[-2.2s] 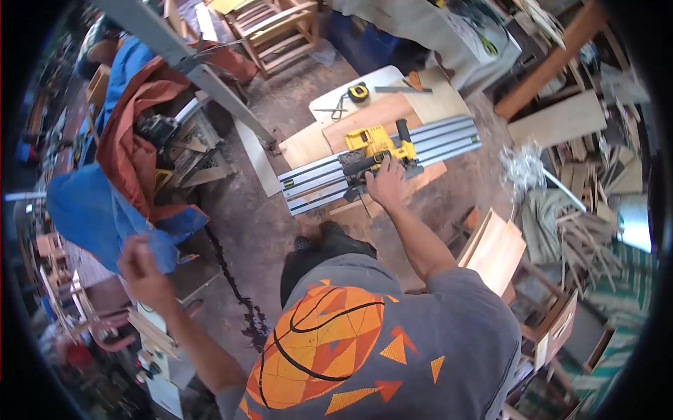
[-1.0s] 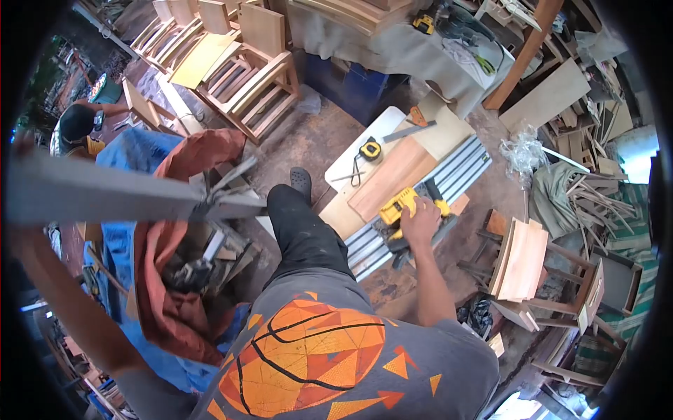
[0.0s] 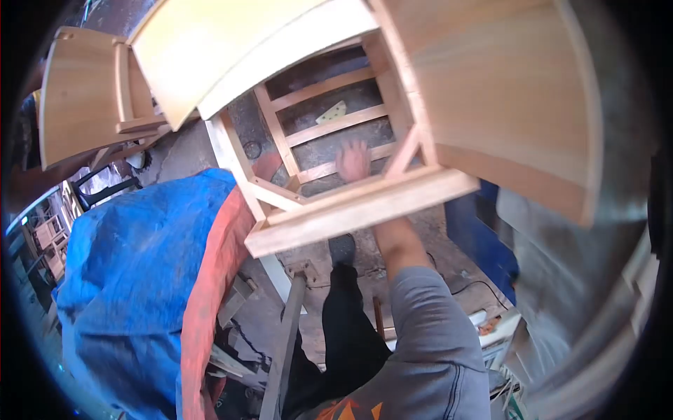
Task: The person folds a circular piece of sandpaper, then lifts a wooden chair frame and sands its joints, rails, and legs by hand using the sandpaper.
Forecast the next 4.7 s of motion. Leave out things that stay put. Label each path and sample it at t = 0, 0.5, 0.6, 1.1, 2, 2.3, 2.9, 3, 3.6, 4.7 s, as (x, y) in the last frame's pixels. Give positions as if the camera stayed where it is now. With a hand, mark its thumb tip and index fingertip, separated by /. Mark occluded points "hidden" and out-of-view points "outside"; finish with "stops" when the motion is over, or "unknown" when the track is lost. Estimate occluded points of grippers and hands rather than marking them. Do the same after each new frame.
yellow sandpaper disc: (331, 112) (324, 117) (319, 112) (330, 280) outside outside outside outside outside (582, 382)
left hand: (271, 363)/(265, 357) (277, 334)/(270, 333) (278, 346)/(271, 344) outside unknown
right hand: (338, 153)/(343, 141) (328, 106)/(331, 103) (330, 101)/(335, 93) (346, 282)/(349, 266) outside outside outside outside outside (584, 382)/(584, 378)

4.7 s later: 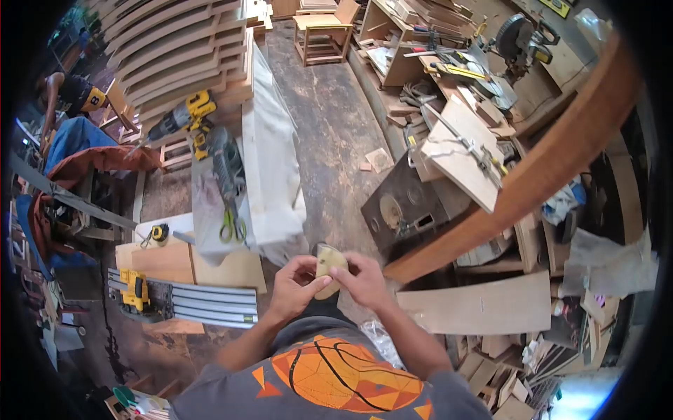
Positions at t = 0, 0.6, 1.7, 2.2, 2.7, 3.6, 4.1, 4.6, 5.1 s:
yellow sandpaper disc: (328, 270) (352, 77) outside outside outside outside outside outside outside
left hand: (329, 280)/(321, 260) (319, 96)/(306, 90) outside outside outside outside outside outside outside
right hand: (333, 269)/(332, 263) (355, 72)/(354, 73) outside outside outside outside outside outside outside

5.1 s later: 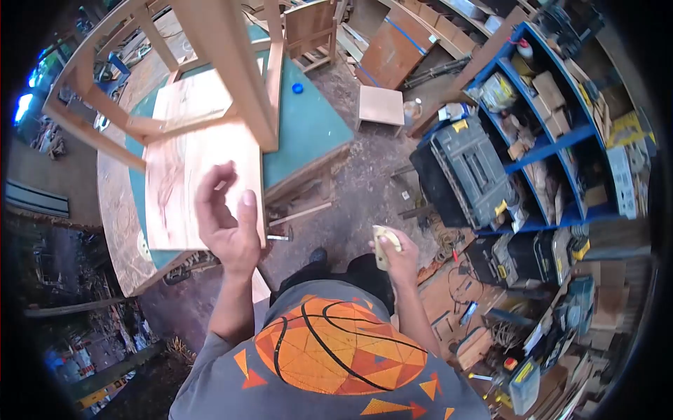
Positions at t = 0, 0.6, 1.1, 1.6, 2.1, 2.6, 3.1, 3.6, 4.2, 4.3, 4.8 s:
yellow sandpaper disc: (384, 245) (396, 55) (346, 49) (313, 49) (276, 15) hidden hidden hidden (257, 38) stops
wooden chair frame: (200, 105) (223, 62) (204, 73) (215, 42) (215, 42) (197, 40) (200, 40) (199, 43) (206, 44) (206, 41) (212, 47)
small blue bottle cap: (298, 88) (298, 88) (292, 77) (287, 39) (283, 7) outside stops
left hand: (247, 192)/(214, 166) (244, 55)/(214, 68) (226, 85)/(207, 102) (278, 32)/(274, 32) outside outside outside outside outside outside outside
right hand: (383, 238)/(380, 229) (392, 48)/(385, 47) (305, 81)/(299, 85) (314, 48)/(311, 49) (271, 14)/(267, 16) (263, 37)/(257, 38) (262, 39)/(259, 44) (264, 36)/(261, 42) (264, 34)/(264, 40) (255, 33)/(253, 40) (256, 33)/(252, 38)

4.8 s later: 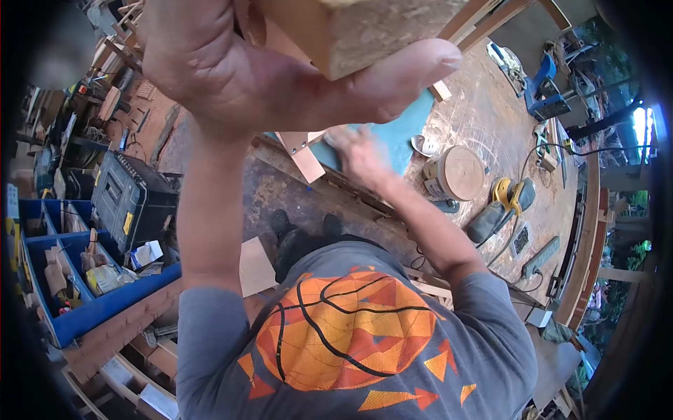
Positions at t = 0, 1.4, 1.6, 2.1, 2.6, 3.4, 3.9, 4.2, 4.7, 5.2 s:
yellow sandpaper disc: (330, 138) (327, 144) (329, 135) (395, 121) (367, 110) (354, 117) (346, 122) (365, 67) (350, 103) (380, 62)
wooden chair frame: (336, 42) (340, 52) (334, 52) (306, 41) (293, 47) (329, 66) (274, 52) (267, 55) (255, 56) (266, 44)
left hand: (414, 78)/outside (442, 77)/outside (407, 72)/outside (424, 51)/outside outside (182, 11)/(94, 7) (184, 15)/(100, 6) (161, 9)/(96, 13) (171, 8)/outside (176, 14)/outside
right hand: (344, 152)/(330, 126) (331, 166)/(313, 144) (336, 152)/(327, 130) (397, 123)/(393, 109) (362, 115)/(358, 98) (345, 115)/(335, 105) (342, 132)/(335, 112) (367, 77)/(357, 41) (347, 112)/(345, 88) (381, 73)/(374, 39)

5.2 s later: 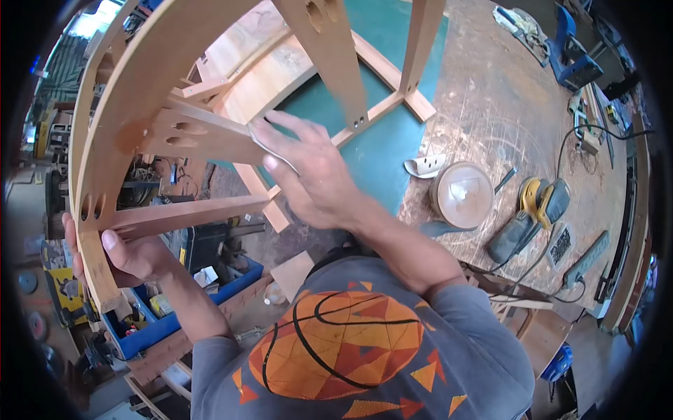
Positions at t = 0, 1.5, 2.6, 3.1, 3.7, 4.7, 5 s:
yellow sandpaper disc: (271, 150) (318, 165) (340, 148) (298, 143) (239, 139) (248, 144) (311, 169)
wooden chair frame: (231, 110) (234, 116) (173, 167) (179, 137) (183, 124) (228, 97) (208, 111)
right hand: (274, 163)/(258, 126) (321, 175)/(315, 152) (357, 170)/(337, 138) (291, 160)/(286, 134) (233, 159)/(212, 112) (240, 152)/(222, 110) (309, 173)/(302, 148)

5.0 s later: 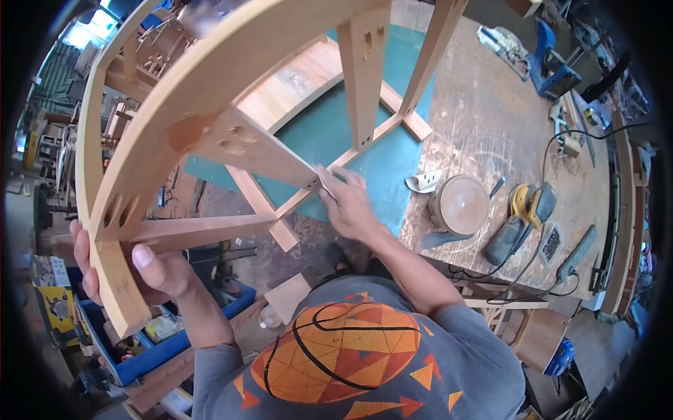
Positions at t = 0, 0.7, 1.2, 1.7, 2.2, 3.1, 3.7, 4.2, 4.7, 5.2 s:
yellow sandpaper disc: (326, 187) (384, 63) (374, 111) (358, 111) (363, 70) (357, 79) (364, 68) (363, 74) (377, 75) (365, 112)
wooden chair frame: (252, 121) (117, 227) (100, 210) (93, 211) (94, 216) (101, 220) (98, 223) (95, 221) (95, 218) (93, 216)
left hand: (137, 247)/(82, 265) (139, 249)/(96, 261) (127, 274)/(99, 265) (122, 276)/(101, 270) (129, 280)/(102, 271) (142, 244)/(94, 270) (147, 250)/(94, 273) (148, 249)/(92, 274) (148, 251)/(96, 278) (147, 252)/(95, 279)
right hand: (324, 191)/(317, 166) (326, 48)/(367, 54) (343, 108)/(381, 124) (335, 95)/(363, 96) (322, 64)/(355, 66) (347, 72)/(372, 69) (336, 39)/(377, 56) (334, 34)/(355, 52) (348, 39)/(374, 61) (344, 85)/(368, 105)

